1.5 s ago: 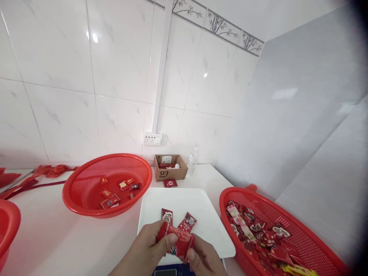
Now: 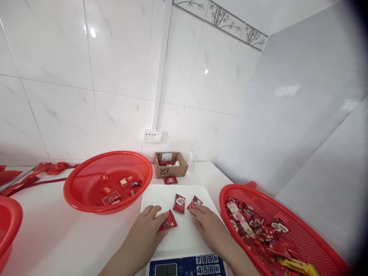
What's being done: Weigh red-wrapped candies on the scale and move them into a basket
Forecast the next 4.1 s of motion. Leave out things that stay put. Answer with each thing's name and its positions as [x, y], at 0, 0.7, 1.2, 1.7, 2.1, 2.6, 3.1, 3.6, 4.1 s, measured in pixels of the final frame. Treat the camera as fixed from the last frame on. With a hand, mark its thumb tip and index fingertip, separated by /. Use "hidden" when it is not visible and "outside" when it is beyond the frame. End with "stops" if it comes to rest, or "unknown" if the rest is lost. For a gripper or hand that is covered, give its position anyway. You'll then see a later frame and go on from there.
red candy with dotted cartoon wrapper: [195, 204] [184, 221] [183, 223] [189, 220] stops
bright red candy with round logo: [168, 222] [171, 224] [172, 217] stops
small orange-red candy: hidden hidden hidden hidden hidden hidden hidden [254, 230] [223, 216]
left hand: [162, 230]/[171, 218] [170, 237]/[177, 219] [172, 244]/[182, 226] [173, 240]/[178, 223] [176, 242]/[179, 221] [165, 214]/[165, 204] [167, 216]/[167, 207] [170, 218]/[169, 209] [170, 223]/[174, 214]
right hand: [195, 218]/[189, 209] [188, 227]/[179, 219] [184, 215]/[175, 201] [183, 209]/[178, 202] [205, 218]/[201, 204] unknown

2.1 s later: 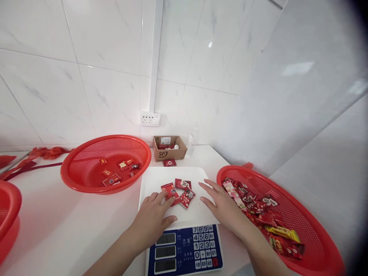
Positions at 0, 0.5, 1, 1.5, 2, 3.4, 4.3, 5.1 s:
red candy with dotted cartoon wrapper: [187, 198] [187, 198] [187, 198] [187, 198] [187, 198] [187, 198] [198, 194] [198, 193]
small orange-red candy: hidden hidden hidden [247, 204] [220, 193] [178, 192] [183, 193] [184, 192]
crimson and gold candy: hidden hidden hidden hidden [229, 200] [176, 200] [179, 204] [181, 206]
left hand: [175, 216]/[177, 199] [163, 193]/[164, 184] [166, 195]/[166, 186] [168, 196]/[168, 189] [168, 201]/[172, 193] [174, 219]/[178, 200] [172, 222]/[177, 204] [183, 228]/[182, 207]

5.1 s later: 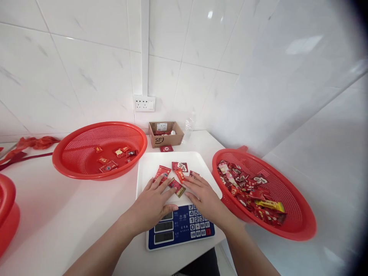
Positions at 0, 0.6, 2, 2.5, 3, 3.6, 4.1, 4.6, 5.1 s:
crimson and gold candy: [177, 188] [176, 187] [175, 187] [172, 184] [173, 187] [178, 200] [171, 217] [182, 198] [180, 184]
left hand: [179, 207]/[178, 188] [178, 207]/[176, 185] [170, 201]/[171, 184] [167, 199]/[170, 182] [168, 199]/[171, 182] [168, 193]/[168, 205] [167, 204]/[157, 226] [169, 184]/[173, 197] [139, 161]/[151, 156]
right hand: [187, 192]/[180, 182] [185, 191]/[173, 187] [179, 188]/[173, 188] [178, 188]/[173, 189] [175, 189]/[176, 188] [171, 204]/[182, 209] [157, 225]/[180, 226] [176, 189]/[183, 205] [190, 174]/[188, 172]

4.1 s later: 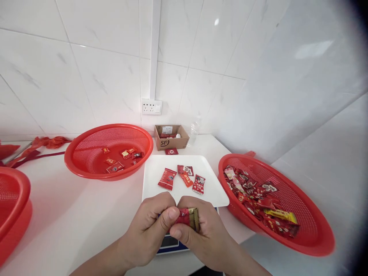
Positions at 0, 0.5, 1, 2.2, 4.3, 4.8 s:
crimson and gold candy: [186, 218] [191, 200] [187, 191] stops
left hand: [176, 206]/[165, 228] [177, 187]/[180, 200] [148, 162]/[159, 158] [144, 161]/[154, 160] [149, 164]/[154, 165] [150, 165]/[155, 166]
right hand: [167, 227]/[189, 230] [183, 192]/[190, 209] [197, 178]/[194, 176] [168, 201]/[165, 182] unknown

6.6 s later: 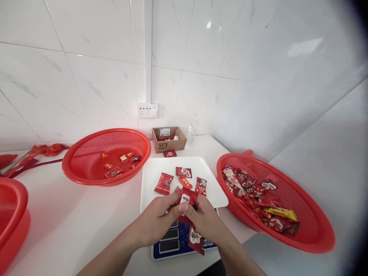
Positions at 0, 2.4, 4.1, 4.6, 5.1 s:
red candy with white rectangular label: [186, 202] [199, 201] stops
red plastic basket: [107, 156] [60, 171] outside stops
red plastic basket: [11, 216] [11, 216] [11, 216] [82, 180] [110, 162]
left hand: [185, 203]/[174, 216] [46, 195]/[42, 189] [110, 249]/[157, 212] [113, 196]/[115, 184] [158, 182]/[156, 171]

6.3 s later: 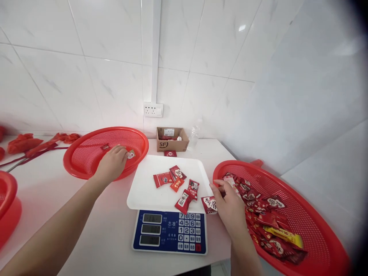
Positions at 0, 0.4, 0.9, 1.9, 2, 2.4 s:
bright red candy with round logo: [163, 179] [167, 179] [142, 150] [130, 159] [128, 159] [123, 163]
crimson and gold candy: [131, 155] [118, 170] hidden hidden hidden hidden
left hand: [131, 154]/[132, 153] [167, 183]/[171, 174] [142, 152]/[142, 149] [140, 152]/[147, 147] [136, 148]/[140, 143] [188, 201]/[190, 178]

